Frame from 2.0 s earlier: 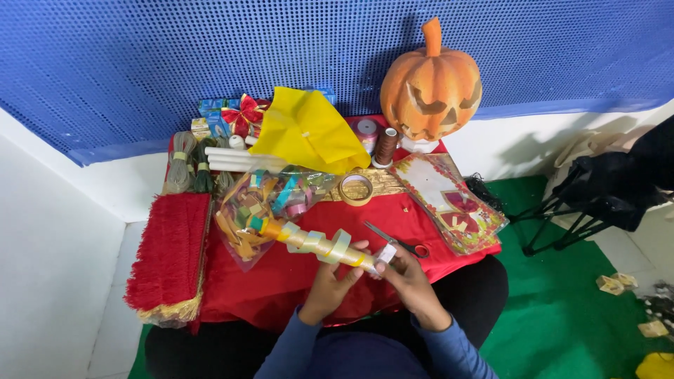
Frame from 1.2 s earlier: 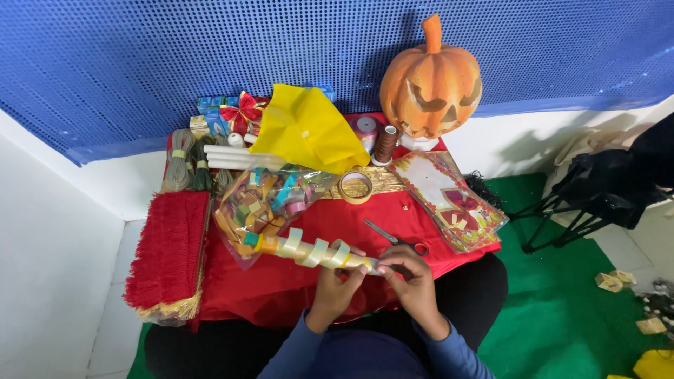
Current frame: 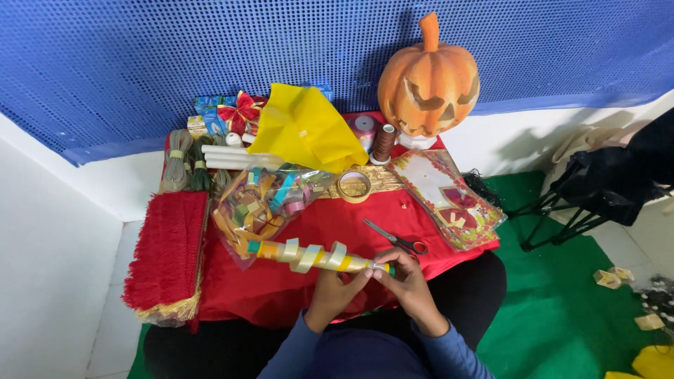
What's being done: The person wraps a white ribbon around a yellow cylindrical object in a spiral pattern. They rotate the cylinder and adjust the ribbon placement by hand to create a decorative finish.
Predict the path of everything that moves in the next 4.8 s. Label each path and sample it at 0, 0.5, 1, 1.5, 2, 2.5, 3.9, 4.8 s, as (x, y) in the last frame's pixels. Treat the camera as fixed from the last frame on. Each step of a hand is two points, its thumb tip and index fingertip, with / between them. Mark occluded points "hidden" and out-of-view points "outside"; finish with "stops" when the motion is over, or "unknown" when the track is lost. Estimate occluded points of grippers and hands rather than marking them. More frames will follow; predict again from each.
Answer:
yellow cylinder with green tips: (319, 259) (315, 258) (312, 253) (311, 253) (308, 253) (306, 257) (303, 280) (306, 281)
creamy white ribbon: (313, 257) (316, 259) (305, 250) (308, 252) (305, 252) (304, 256) (313, 277) (316, 280)
pale pink satin ribbon: (378, 268) (374, 271) (364, 268) (364, 268) (362, 268) (364, 268) (370, 272) (377, 278)
left hand: (370, 269)/(369, 266) (371, 269)/(358, 263) (360, 265)/(333, 240) (361, 266)/(337, 244) (359, 266)/(341, 250) (361, 267)/(345, 256) (369, 276)/(352, 265) (374, 285)/(353, 265)
right hand: (374, 271)/(376, 264) (375, 267)/(376, 265) (392, 236)/(386, 241) (444, 204)/(441, 196) (447, 200)/(445, 200) (447, 208)/(441, 208) (375, 272)/(379, 271) (378, 272)/(374, 273)

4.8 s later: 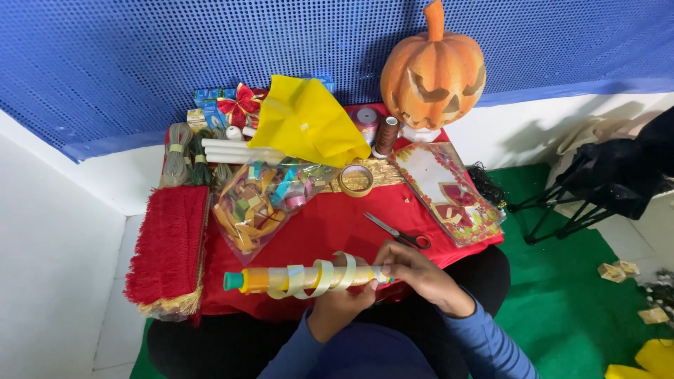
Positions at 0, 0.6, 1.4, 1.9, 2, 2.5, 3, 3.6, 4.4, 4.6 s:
yellow cylinder with green tips: (307, 278) (308, 262) (360, 237) (361, 224) (351, 227) (340, 223) (354, 226) (358, 229) (361, 232) (363, 235)
creamy white ribbon: (318, 277) (315, 265) (360, 241) (367, 241) (365, 244) (375, 245) (382, 255) (379, 270) stops
pale pink satin ribbon: (380, 275) (377, 278) (380, 293) (365, 282) (359, 281) (348, 279) (350, 288) (352, 295) (350, 300) (354, 304)
left hand: (376, 282)/(356, 261) (369, 279)/(358, 266) (383, 282)/(369, 279) (366, 279)/(373, 274) (359, 277)/(369, 277) (346, 275)/(356, 275) (353, 282)/(359, 286) (356, 287)/(362, 292) (353, 294)/(362, 300) (350, 300)/(365, 306)
right hand: (381, 269)/(377, 270) (378, 275)/(373, 274) (363, 259)/(358, 242) (382, 247)/(377, 234) (385, 245)/(380, 237) (419, 254)/(419, 255) (420, 262)/(418, 262) (405, 284)/(407, 286) (399, 275)/(401, 278) (384, 269)/(385, 273)

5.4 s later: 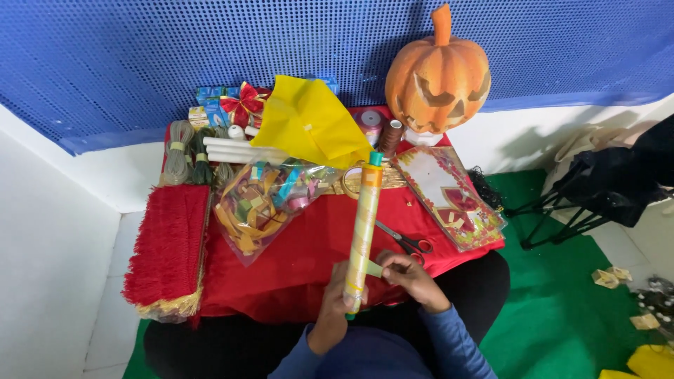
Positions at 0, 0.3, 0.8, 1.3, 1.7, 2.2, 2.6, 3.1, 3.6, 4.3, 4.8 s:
yellow cylinder with green tips: (362, 235) (373, 242) (382, 242) (382, 242) (383, 239) (377, 234) (375, 235) (380, 245) (381, 247) (384, 237) (389, 233)
creamy white ribbon: (372, 268) (369, 255) (376, 257) (377, 259) (388, 262) (379, 267) (378, 265) (377, 257) (378, 260) (381, 250) (385, 246)
pale pink satin ribbon: (352, 303) (356, 309) (363, 305) (364, 304) (365, 298) (362, 294) (358, 295) (359, 305) (362, 311) (371, 295) (372, 288)
left hand: (352, 293)/(364, 302) (358, 302)/(369, 310) (365, 298)/(373, 308) (366, 295)/(374, 304) (366, 295)/(376, 299) (365, 293)/(371, 294) (363, 291)/(369, 297) (359, 293)/(380, 294) (357, 295)/(378, 311) (368, 286)/(382, 303) (359, 281)/(378, 275)
right hand: (382, 272)/(381, 272) (364, 286)/(358, 280) (382, 263)/(376, 256) (378, 281)/(387, 280) (404, 272)/(406, 274) (389, 272)/(388, 280) (388, 267)/(389, 274) (377, 271)/(375, 272) (381, 274)/(362, 267) (384, 263)/(372, 258) (386, 257)/(381, 253)

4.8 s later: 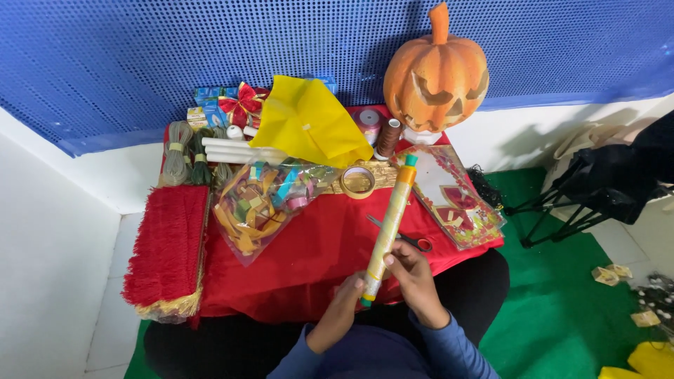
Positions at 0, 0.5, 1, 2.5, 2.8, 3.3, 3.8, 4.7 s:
yellow cylinder with green tips: (388, 232) (386, 231) (381, 236) (393, 235) (390, 236) (377, 240) (404, 221) (410, 223)
creamy white ribbon: (383, 245) (382, 246) (379, 249) (389, 246) (386, 250) (376, 254) (393, 240) (399, 235)
pale pink satin ribbon: (371, 287) (366, 286) (365, 290) (373, 323) (379, 318) (370, 325) (375, 296) (356, 274)
left hand: (358, 280)/(377, 274) (342, 269)/(343, 284) (339, 270)/(343, 239) (343, 269)/(339, 270) (333, 263)/(337, 234) (359, 245)/(364, 231) (382, 302)/(396, 333) (362, 267)/(367, 273)
right hand: (385, 256)/(380, 252) (382, 258)/(381, 252) (378, 263)/(376, 255) (389, 261)/(389, 254) (387, 263)/(387, 253) (377, 267)/(373, 259) (397, 247)/(393, 242) (396, 252)/(393, 241)

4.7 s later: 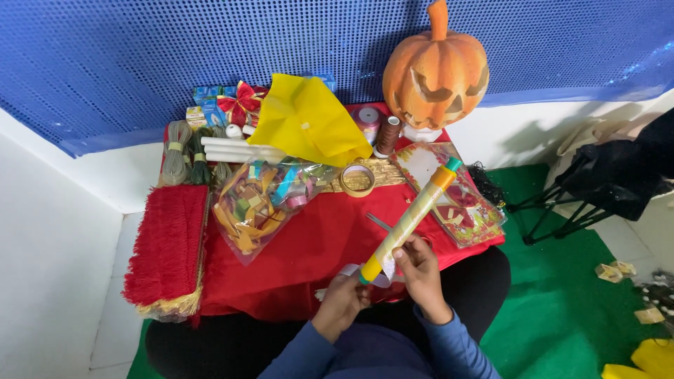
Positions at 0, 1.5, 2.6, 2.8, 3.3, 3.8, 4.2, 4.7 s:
yellow cylinder with green tips: (410, 221) (417, 225) (419, 235) (421, 240) (417, 244) (420, 242) (417, 242) (420, 236)
creamy white ribbon: (399, 234) (407, 230) (397, 257) (399, 261) (397, 263) (395, 263) (392, 261) (405, 242)
pale pink satin ribbon: (356, 273) (396, 312) (364, 282) (363, 259) (346, 249) (322, 232) (330, 240) (376, 273)
left hand: (363, 266)/(368, 271) (406, 284)/(403, 265) (353, 273)/(362, 273) (347, 266)/(371, 262) (352, 255)/(356, 250) (352, 254)/(346, 252) (353, 258)/(355, 261) (397, 281)/(370, 276)

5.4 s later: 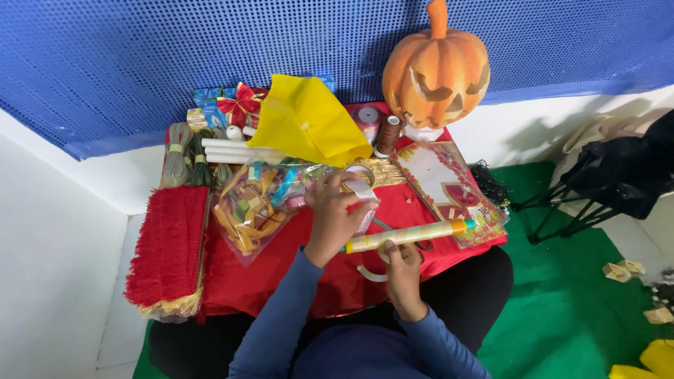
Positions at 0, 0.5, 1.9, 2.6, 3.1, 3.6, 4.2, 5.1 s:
yellow cylinder with green tips: (408, 236) (416, 224) (401, 237) (402, 239) (401, 233) (400, 233) (400, 234) (384, 236)
creamy white ribbon: (386, 252) (405, 228) (383, 256) (381, 255) (380, 247) (382, 248) (381, 248) (377, 241)
pale pink satin ribbon: (364, 202) (378, 259) (343, 238) (347, 211) (357, 230) (358, 260) (358, 258) (355, 250)
left hand: (375, 204)/(366, 203) (382, 264)/(380, 256) (345, 235)/(353, 248) (359, 222)/(353, 219) (355, 230)/(358, 226) (359, 256)/(361, 255) (354, 257)/(356, 256) (351, 260)/(358, 256)
right hand: (390, 240)/(390, 237) (401, 228)/(400, 231) (388, 243)/(386, 241) (384, 243)/(383, 247) (381, 235)/(381, 235) (386, 238)/(386, 243) (383, 238)/(382, 245) (378, 238)/(378, 245)

